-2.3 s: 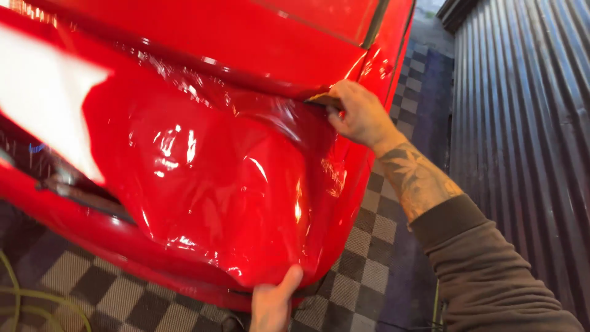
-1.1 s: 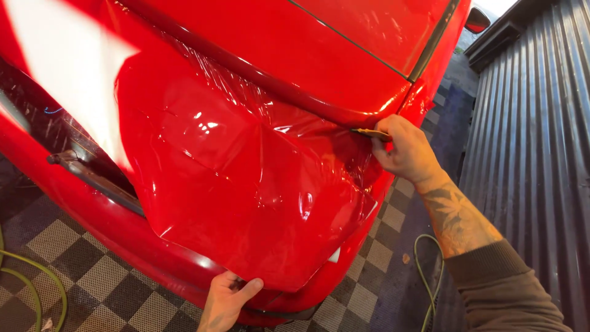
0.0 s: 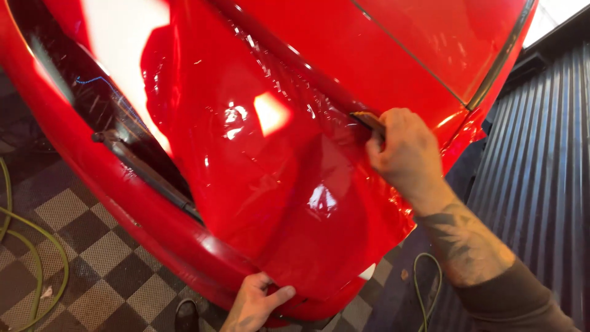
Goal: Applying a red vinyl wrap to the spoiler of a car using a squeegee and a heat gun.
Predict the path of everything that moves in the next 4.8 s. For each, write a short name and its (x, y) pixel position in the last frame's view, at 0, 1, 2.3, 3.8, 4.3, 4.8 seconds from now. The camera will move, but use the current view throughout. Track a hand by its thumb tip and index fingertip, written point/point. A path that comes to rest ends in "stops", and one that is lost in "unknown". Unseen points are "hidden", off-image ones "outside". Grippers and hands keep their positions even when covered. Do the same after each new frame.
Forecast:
red vinyl wrap sheet: (235, 129) (188, 86) (169, 55) (211, 93) (174, 51) (150, 32)
gold squeegee with black felt edge: (369, 122) (325, 115) (264, 55) (284, 30) stops
left hand: (290, 293)/(294, 279) (192, 187)/(204, 183) (200, 184)/(205, 185) (178, 165)/(180, 164) (165, 148)/(172, 140) (168, 148)/(177, 150)
right hand: (373, 135)/(383, 123) (342, 132)/(352, 123) (298, 92)/(306, 80) unknown

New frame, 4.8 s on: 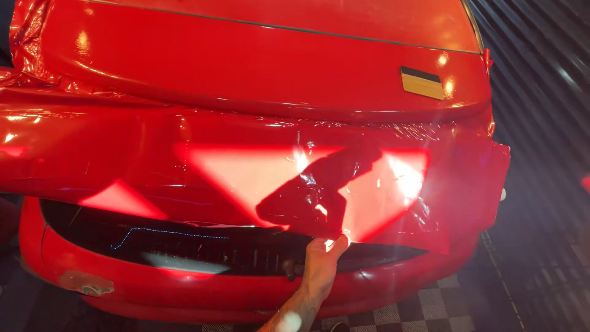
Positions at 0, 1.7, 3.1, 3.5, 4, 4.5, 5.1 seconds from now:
red vinyl wrap sheet: (240, 171) (276, 173) (266, 170) (264, 172) (262, 168) (262, 167) (252, 163)
yellow Stanley heat gun: hidden hidden (563, 236) (529, 243) outside outside (559, 213)
left hand: (345, 240)/(344, 235) (316, 234)/(318, 233) (316, 244)/(313, 244) (314, 241)/(313, 240) (311, 238)/(311, 236) (312, 236)/(312, 233) (316, 240)/(313, 236)

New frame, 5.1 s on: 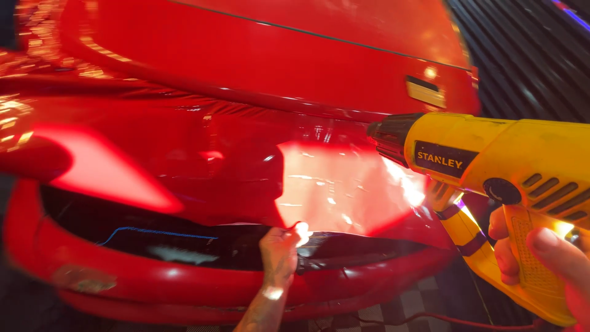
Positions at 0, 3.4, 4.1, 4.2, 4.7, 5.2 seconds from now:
red vinyl wrap sheet: (230, 161) (274, 169) (283, 168) (287, 172) (296, 172) (297, 171)
gold squeegee with black felt edge: (425, 91) (425, 91) (444, 84) (464, 81) (431, 112) (433, 115)
left hand: (299, 231)/(296, 228) (300, 229)/(297, 234) (309, 226)/(307, 226) (312, 226)/(310, 226) (316, 230)/(315, 232) (321, 229)/(318, 226)

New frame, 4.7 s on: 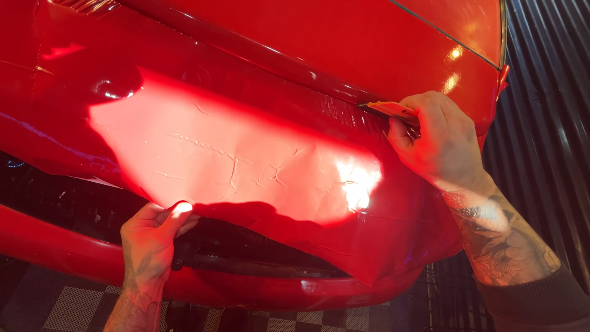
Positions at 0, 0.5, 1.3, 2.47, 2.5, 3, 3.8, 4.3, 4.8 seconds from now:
red vinyl wrap sheet: (184, 129) (182, 127) (166, 118) (103, 98) (103, 99) (83, 90) (78, 93) (70, 86) (74, 87)
gold squeegee with black felt edge: (391, 110) (393, 116) (367, 101) (283, 62) (284, 60) (252, 48) (224, 42) (200, 27) (164, 18)
left hand: (183, 209)/(181, 210) (187, 209)/(188, 205) (192, 207)/(191, 207) (170, 199)/(168, 210) (170, 200)/(168, 211) (159, 201)/(161, 209) stops
right hand: (395, 122)/(405, 102) (390, 126)/(395, 113) (361, 115)/(366, 99) (232, 73)/(232, 50) (228, 71)/(227, 49) (183, 57)/(180, 36) (142, 47)/(132, 24) (101, 30)/(96, 9) (73, 18)/(65, 1)

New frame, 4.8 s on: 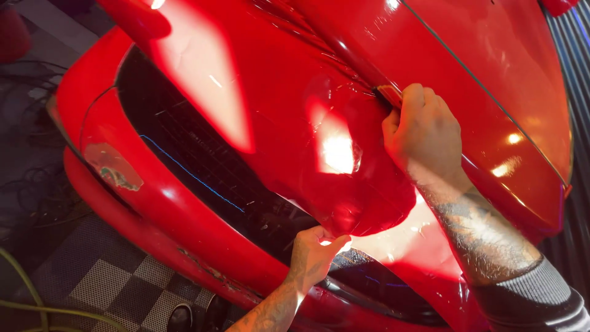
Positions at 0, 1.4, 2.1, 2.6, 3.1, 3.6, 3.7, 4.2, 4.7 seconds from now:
red vinyl wrap sheet: (290, 124) (289, 113) (280, 112) (284, 111) (283, 110) (281, 112) (286, 114) (290, 112) (281, 106)
gold squeegee with black felt edge: (390, 96) (385, 64) (371, 54) (357, 30) (371, 33) (372, 39) (370, 42) (368, 32) outside
left hand: (347, 237)/(339, 241) (212, 146)/(218, 137) (222, 155)/(220, 147) (222, 154)/(217, 150) (223, 153)/(218, 151) (222, 152)/(223, 148) (224, 158)/(227, 153) (207, 142)/(213, 131) (200, 145)/(205, 132)
right hand: (393, 111)/(407, 106) (386, 78)/(394, 61) (377, 62)/(382, 44) (360, 39)/(365, 22) (373, 43)/(376, 25) (373, 50)/(380, 33) (373, 50)/(379, 34) (370, 43)/(376, 29) outside

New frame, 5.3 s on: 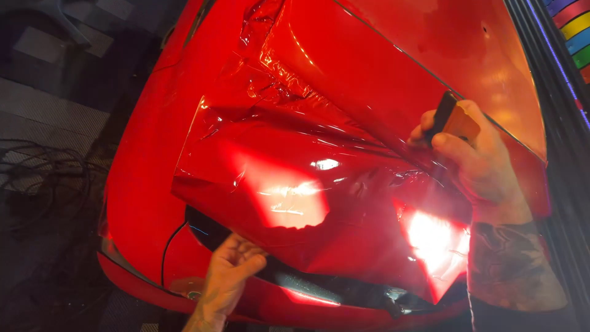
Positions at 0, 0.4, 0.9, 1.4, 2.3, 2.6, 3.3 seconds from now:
red vinyl wrap sheet: (341, 203) (341, 205) (338, 202) (339, 200) (339, 203) (326, 199) (336, 209)
gold squeegee with black felt edge: (454, 124) (410, 125) (381, 133) (370, 118) (382, 104) (356, 110) (347, 109)
left hand: (262, 260)/(257, 238) (254, 257)/(253, 234) (255, 258)/(255, 236) (256, 254)/(256, 239) (251, 249)/(248, 235) (241, 247)/(241, 229) (248, 257)/(248, 236)
right hand: (442, 136)/(441, 116) (397, 130)/(412, 113) (379, 144)/(381, 133) (367, 128)/(373, 121) (371, 115)/(396, 81) (357, 125)/(366, 108) (357, 119)/(370, 111)

